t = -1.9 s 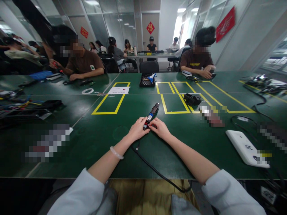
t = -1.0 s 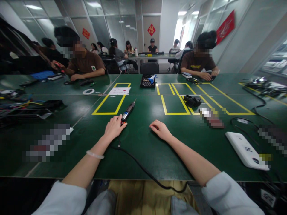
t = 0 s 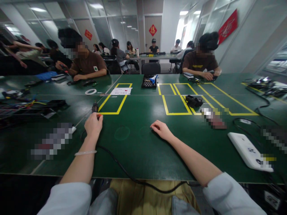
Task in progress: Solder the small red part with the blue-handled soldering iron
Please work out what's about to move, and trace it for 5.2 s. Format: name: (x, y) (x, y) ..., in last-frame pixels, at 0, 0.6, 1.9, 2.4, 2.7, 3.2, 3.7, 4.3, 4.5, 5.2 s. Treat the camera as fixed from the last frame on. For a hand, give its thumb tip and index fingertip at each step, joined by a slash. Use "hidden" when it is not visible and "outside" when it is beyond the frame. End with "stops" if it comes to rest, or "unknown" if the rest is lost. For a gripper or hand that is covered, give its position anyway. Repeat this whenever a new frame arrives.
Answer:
blue-handled corded soldering iron: (94, 115) (96, 114) (94, 115) (101, 115) (123, 113) (151, 117) (152, 117) (138, 114) (123, 112) (99, 113)
left hand: (104, 116)/(102, 116) (152, 125)/(153, 122) (102, 121)/(93, 119) (109, 122)/(102, 118) (126, 122)/(123, 115) (148, 129)/(149, 118) (149, 128)/(149, 118) (137, 122)/(134, 114) (124, 119)/(120, 112) (103, 119)/(96, 118)

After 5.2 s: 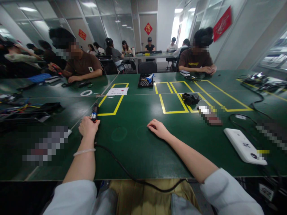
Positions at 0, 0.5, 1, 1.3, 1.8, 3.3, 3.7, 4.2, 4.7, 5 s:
blue-handled corded soldering iron: (94, 115) (94, 115) (94, 115) (94, 115) (94, 115) (138, 113) (148, 117) (148, 117) (145, 114) (127, 112)
left hand: (99, 120)/(92, 119) (129, 118)/(129, 118) (148, 124)/(148, 123) (149, 125)/(147, 126) (139, 120)/(139, 115) (137, 126)/(136, 115) (146, 130)/(147, 118) (147, 128)/(147, 118) (143, 125)/(141, 115) (128, 120)/(124, 113)

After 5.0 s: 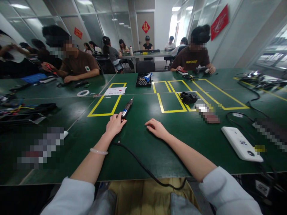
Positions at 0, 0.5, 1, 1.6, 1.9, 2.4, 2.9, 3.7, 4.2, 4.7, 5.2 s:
blue-handled corded soldering iron: (125, 112) (97, 114) (94, 115) (93, 116) (93, 116) (93, 116) (93, 116) (94, 115) (108, 113) (138, 115) (142, 117)
left hand: (126, 120)/(122, 113) (101, 121)/(94, 118) (98, 122)/(94, 121) (141, 125)/(143, 121) (147, 128)/(148, 120) (147, 127)/(145, 125) (144, 125)/(143, 123) (101, 123)/(94, 121) (114, 122)/(108, 118) (139, 127)/(136, 117) (142, 130)/(142, 118)

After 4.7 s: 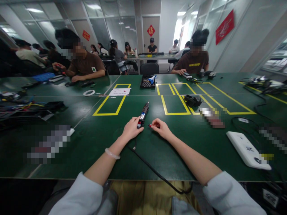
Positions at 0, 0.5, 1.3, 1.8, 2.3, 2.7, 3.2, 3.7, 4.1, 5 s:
blue-handled corded soldering iron: (143, 116) (147, 118) (151, 119) (136, 114) (100, 114) (95, 115) stops
left hand: (142, 128)/(141, 118) (146, 131)/(146, 119) (149, 129)/(149, 120) (135, 123)/(132, 115) (105, 119)/(98, 117) (101, 120)/(95, 119) (143, 125)/(144, 123) (147, 126)/(148, 127) (149, 130)/(147, 129) (102, 123)/(94, 120)
right hand: (151, 127)/(153, 126) (149, 129)/(151, 129) stops

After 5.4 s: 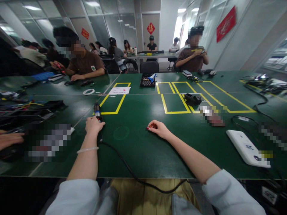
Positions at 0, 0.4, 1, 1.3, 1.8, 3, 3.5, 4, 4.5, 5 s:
blue-handled corded soldering iron: (98, 114) (122, 112) (148, 116) (149, 117) (149, 117) (97, 113) stops
left hand: (105, 122)/(98, 119) (124, 123)/(121, 116) (146, 131)/(146, 120) (146, 131)/(148, 120) (149, 128)/(148, 119) (103, 120)/(96, 116) (114, 115)/(114, 115) (147, 129)/(148, 124) (147, 128)/(145, 128) (146, 129)/(146, 128)

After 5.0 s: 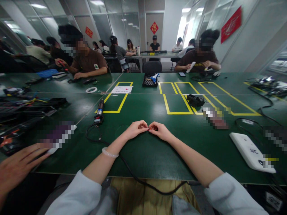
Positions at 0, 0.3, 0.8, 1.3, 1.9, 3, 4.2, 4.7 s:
blue-handled corded soldering iron: (100, 112) (100, 112) (100, 112) (112, 111) (148, 115) (151, 116) (112, 110) (104, 110)
left hand: (148, 129)/(148, 128) (129, 117)/(129, 114) (106, 120)/(99, 117) (117, 120)/(112, 115) (147, 128)/(146, 118) (150, 129)/(149, 119) (116, 117)/(110, 112) (105, 116)/(102, 117)
right hand: (149, 131)/(149, 129) (150, 131)/(149, 129) (150, 131)/(149, 129) (150, 130)/(150, 128) (153, 127)/(153, 126) stops

